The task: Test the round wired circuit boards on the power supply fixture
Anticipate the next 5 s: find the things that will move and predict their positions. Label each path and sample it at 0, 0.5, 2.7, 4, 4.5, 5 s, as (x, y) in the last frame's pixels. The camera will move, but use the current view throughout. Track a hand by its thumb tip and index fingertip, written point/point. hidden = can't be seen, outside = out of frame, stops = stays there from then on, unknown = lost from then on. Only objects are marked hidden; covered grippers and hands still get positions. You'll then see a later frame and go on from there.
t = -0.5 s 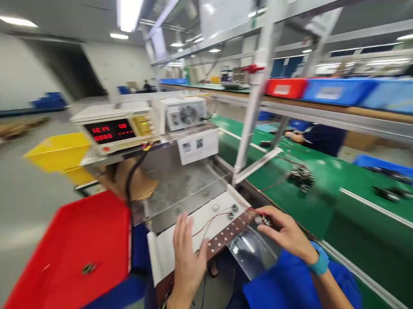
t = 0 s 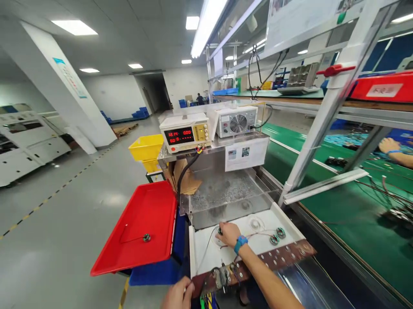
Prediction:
round green wired circuit board: (221, 231) (220, 235) (222, 233) outside hidden hidden
left hand: (192, 282)/(194, 295) (224, 270)/(228, 281) (236, 252)/(229, 261) unknown
right hand: (218, 235)/(221, 230) (217, 239)/(221, 230) (220, 238)/(222, 230) (398, 234)/(411, 241) outside outside

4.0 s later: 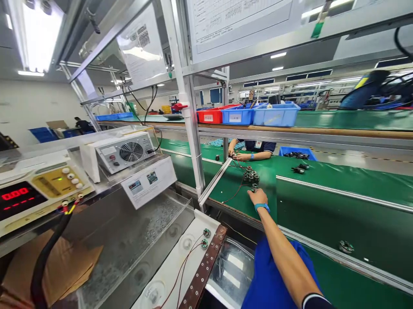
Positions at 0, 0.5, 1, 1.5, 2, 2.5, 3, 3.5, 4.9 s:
round green wired circuit board: (347, 247) (347, 247) (303, 221) (151, 304) outside (146, 307) (149, 304) (147, 304) (146, 307)
right hand: (249, 191)/(254, 191) (276, 199)/(280, 195) (292, 220)/(294, 218) outside/(148, 304) outside/(153, 301) stops

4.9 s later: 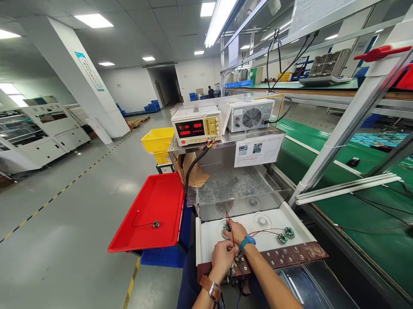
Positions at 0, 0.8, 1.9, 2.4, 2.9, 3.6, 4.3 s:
round green wired circuit board: (228, 227) (228, 227) outside outside outside hidden hidden
round green wired circuit board: hidden hidden outside outside outside (229, 227) (225, 227)
right hand: (225, 231)/(227, 225) (225, 231)/(227, 225) outside outside outside (224, 230)/(227, 223) (218, 227)/(230, 222)

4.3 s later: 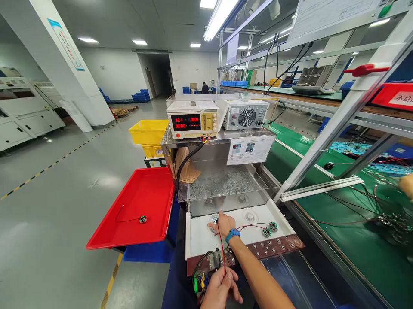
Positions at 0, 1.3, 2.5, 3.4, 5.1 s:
left hand: (230, 270)/(236, 279) (225, 241)/(227, 242) stops
right hand: (208, 222)/(219, 217) (214, 225)/(216, 219) (215, 225)/(217, 219) (226, 218)/(230, 210) unknown

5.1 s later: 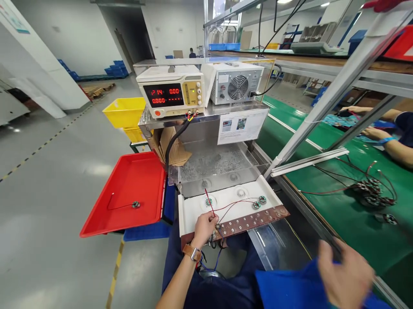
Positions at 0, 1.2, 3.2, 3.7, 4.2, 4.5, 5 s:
round green wired circuit board: (208, 202) (207, 203) (377, 186) hidden hidden hidden hidden
round green wired circuit board: hidden hidden outside outside (322, 238) (207, 204) (207, 202)

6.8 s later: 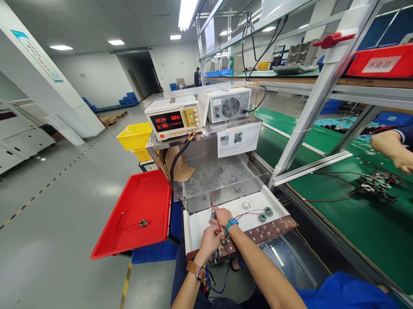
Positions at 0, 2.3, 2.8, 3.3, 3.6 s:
round green wired circuit board: (214, 215) (407, 216) (407, 216) (407, 216) hidden
round green wired circuit board: hidden outside outside (295, 248) (221, 210)
right hand: (211, 220)/(215, 212) outside outside (298, 258)/(285, 225) (218, 214)/(218, 207)

